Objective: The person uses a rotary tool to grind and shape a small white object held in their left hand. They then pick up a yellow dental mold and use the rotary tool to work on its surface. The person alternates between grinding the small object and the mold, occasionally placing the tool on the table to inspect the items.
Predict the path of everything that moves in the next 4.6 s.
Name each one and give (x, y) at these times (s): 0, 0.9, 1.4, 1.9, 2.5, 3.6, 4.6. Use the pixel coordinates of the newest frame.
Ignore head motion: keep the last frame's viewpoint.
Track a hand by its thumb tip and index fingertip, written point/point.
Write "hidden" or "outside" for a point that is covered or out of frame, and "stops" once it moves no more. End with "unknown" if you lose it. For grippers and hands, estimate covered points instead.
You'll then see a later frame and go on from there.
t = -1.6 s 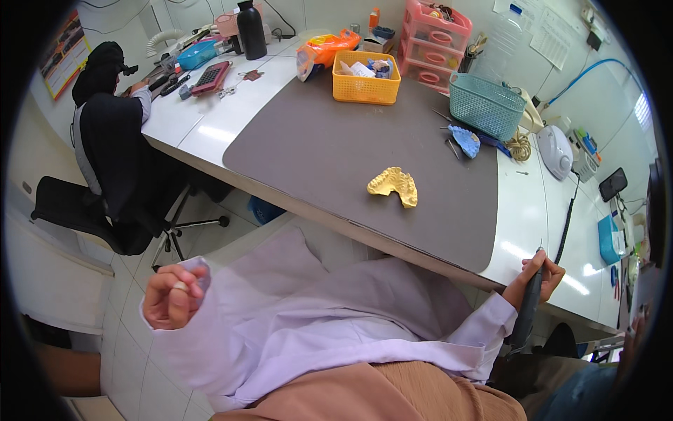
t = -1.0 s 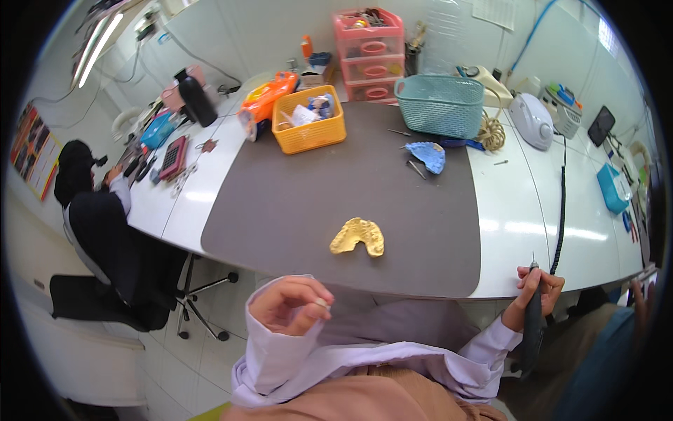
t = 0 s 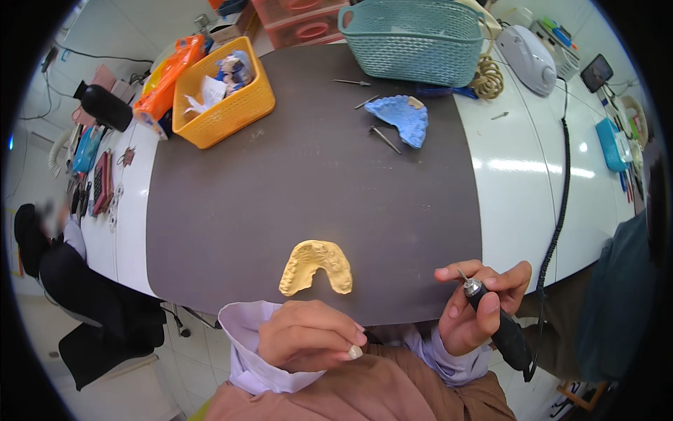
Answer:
small white dental crown: (354, 353) (363, 354) (361, 353) (361, 331) (369, 343) (368, 347) (367, 348)
black corded rotary handpiece: (502, 328) (472, 338) (464, 350) (446, 356) (458, 339) (455, 343) (453, 346)
left hand: (354, 352)/(347, 342) (359, 349)/(355, 339) (361, 345)/(355, 336) (360, 327)/(358, 318) (355, 334)/(359, 326) stops
right hand: (490, 297)/(491, 272) (457, 323)/(462, 296) (440, 352)/(450, 314) (418, 364)/(441, 323) (412, 350)/(426, 321) (399, 355)/(416, 327) (396, 364)/(415, 331)

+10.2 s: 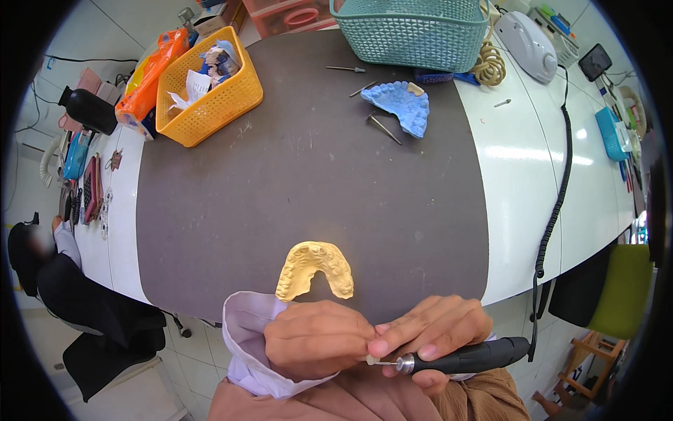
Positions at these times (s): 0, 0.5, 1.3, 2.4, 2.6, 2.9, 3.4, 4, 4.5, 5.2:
small white dental crown: (371, 360) (372, 357) (373, 354) (374, 357) (374, 358) (375, 358) (383, 349) stops
black corded rotary handpiece: (466, 358) (465, 357) (467, 354) (464, 356) (465, 357) (464, 357) (485, 347) (482, 347) stops
left hand: (374, 345)/(371, 339) (373, 345)/(370, 337) (368, 334)/(370, 332) (377, 349)/(368, 338) (379, 352)/(366, 337) (374, 344)/(372, 336) (365, 332)/(373, 332) stops
right hand: (410, 372)/(428, 345) (409, 375)/(427, 346) (406, 371)/(426, 340) (407, 376)/(425, 346) (409, 377)/(427, 347) (408, 377)/(426, 348) (424, 360)/(440, 330) (411, 358)/(432, 339) stops

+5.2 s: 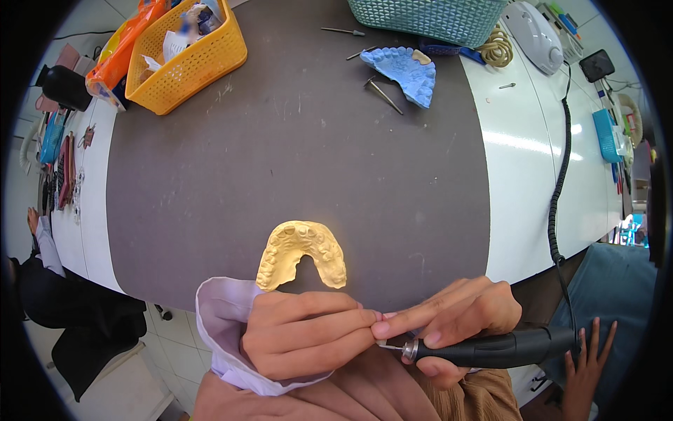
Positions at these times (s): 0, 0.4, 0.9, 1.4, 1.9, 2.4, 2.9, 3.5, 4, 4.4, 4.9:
small white dental crown: (382, 342) (379, 342) (381, 342) (383, 342) (383, 340) (384, 341) (384, 337) (379, 326) (369, 303) stops
black corded rotary handpiece: (491, 349) (493, 348) (495, 350) (497, 352) (498, 351) (498, 351) (504, 354) (494, 322) (446, 366) (437, 365) (437, 364)
left hand: (358, 325)/(372, 322) (357, 324)/(369, 323) (358, 323)/(368, 323) (359, 323)/(367, 321) (358, 323)/(367, 322) (359, 323)/(368, 321) (361, 321)/(368, 319) (362, 315)/(364, 311) (364, 306)/(354, 304) stops
right hand: (414, 360)/(437, 339) (414, 361)/(437, 340) (411, 362)/(436, 340) (408, 358)/(433, 342) (410, 360)/(434, 342) (412, 358)/(437, 342) (419, 364)/(440, 348) (423, 336)/(443, 311) (383, 353)/(423, 319) (377, 350)/(414, 321) (374, 348)/(411, 318)

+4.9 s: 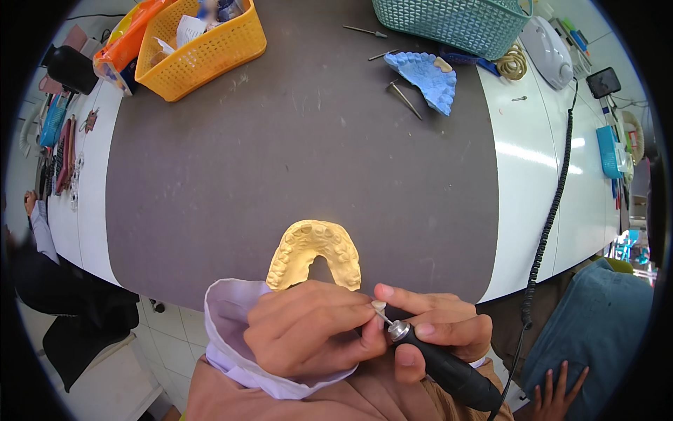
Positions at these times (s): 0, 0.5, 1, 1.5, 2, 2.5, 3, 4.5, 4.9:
small white dental crown: (379, 306) (377, 302) (371, 336) (362, 338) (231, 337) (212, 364) (300, 369) (285, 383) (301, 388)
black corded rotary handpiece: (447, 368) (447, 364) (502, 330) (505, 335) (494, 342) (496, 348) outside (377, 401) (387, 401)
left hand: (378, 309)/(367, 307) (377, 304)/(363, 302) (365, 333)/(368, 329) (360, 330)/(359, 330) (233, 341)/(225, 336) (212, 370)/(209, 363) (305, 375)/(294, 370) (291, 379)/(272, 385) (298, 377)/(286, 386)
right hand: (383, 351)/(425, 323) (381, 348)/(423, 318) (494, 328)/(490, 297) (499, 319)/(495, 291) (493, 314)/(490, 289) (488, 318)/(487, 292) outside/(361, 401) (317, 404)/(318, 385) (326, 405)/(334, 386)

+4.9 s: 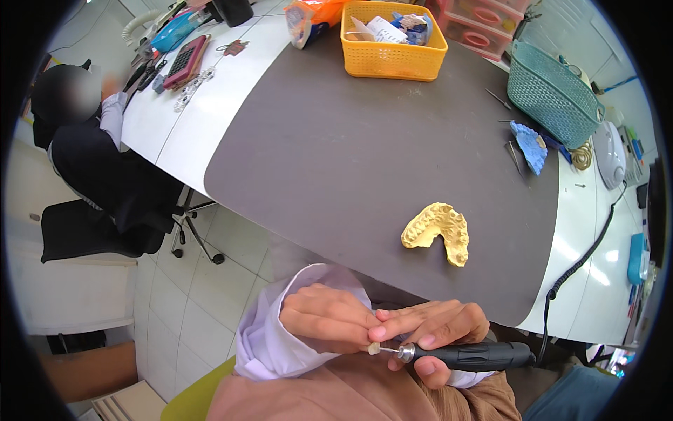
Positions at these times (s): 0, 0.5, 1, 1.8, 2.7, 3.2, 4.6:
small white dental crown: (373, 348) (384, 345) (388, 347) (393, 348) (408, 348) stops
black corded rotary handpiece: (469, 356) (475, 357) (479, 359) (486, 357) (488, 366) stops
left hand: (368, 340)/(369, 338) (380, 338)/(381, 332) (381, 340)/(385, 332) (381, 338)/(388, 334) (405, 333)/(411, 332) (406, 346)/(405, 330) (402, 339)/(409, 335)
right hand: (406, 362)/(428, 337) (414, 360)/(438, 338) (418, 365)/(442, 341) (429, 364)/(451, 337) (431, 367)/(462, 346) stops

